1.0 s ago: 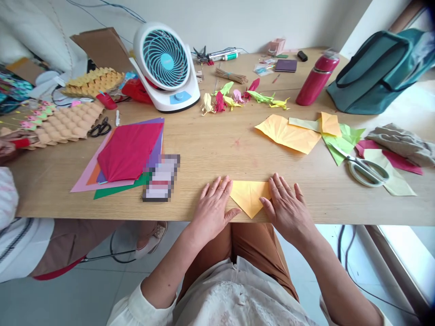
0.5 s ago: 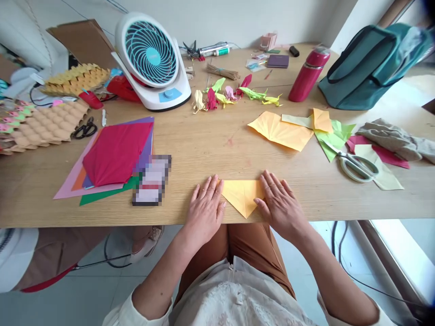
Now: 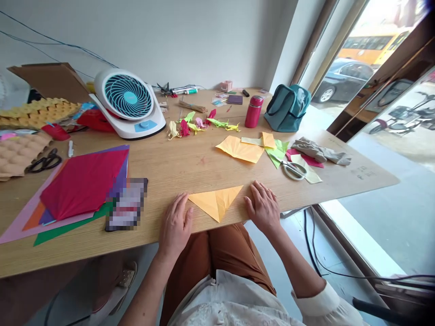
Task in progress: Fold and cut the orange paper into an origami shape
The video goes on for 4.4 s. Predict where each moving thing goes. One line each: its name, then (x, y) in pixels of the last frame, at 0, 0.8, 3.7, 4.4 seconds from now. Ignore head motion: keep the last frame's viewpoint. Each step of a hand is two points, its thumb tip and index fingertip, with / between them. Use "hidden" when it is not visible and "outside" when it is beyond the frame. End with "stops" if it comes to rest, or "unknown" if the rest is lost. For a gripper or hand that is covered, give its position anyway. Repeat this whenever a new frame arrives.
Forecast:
left hand: (191, 210)/(191, 195) (193, 208)/(194, 209) unknown

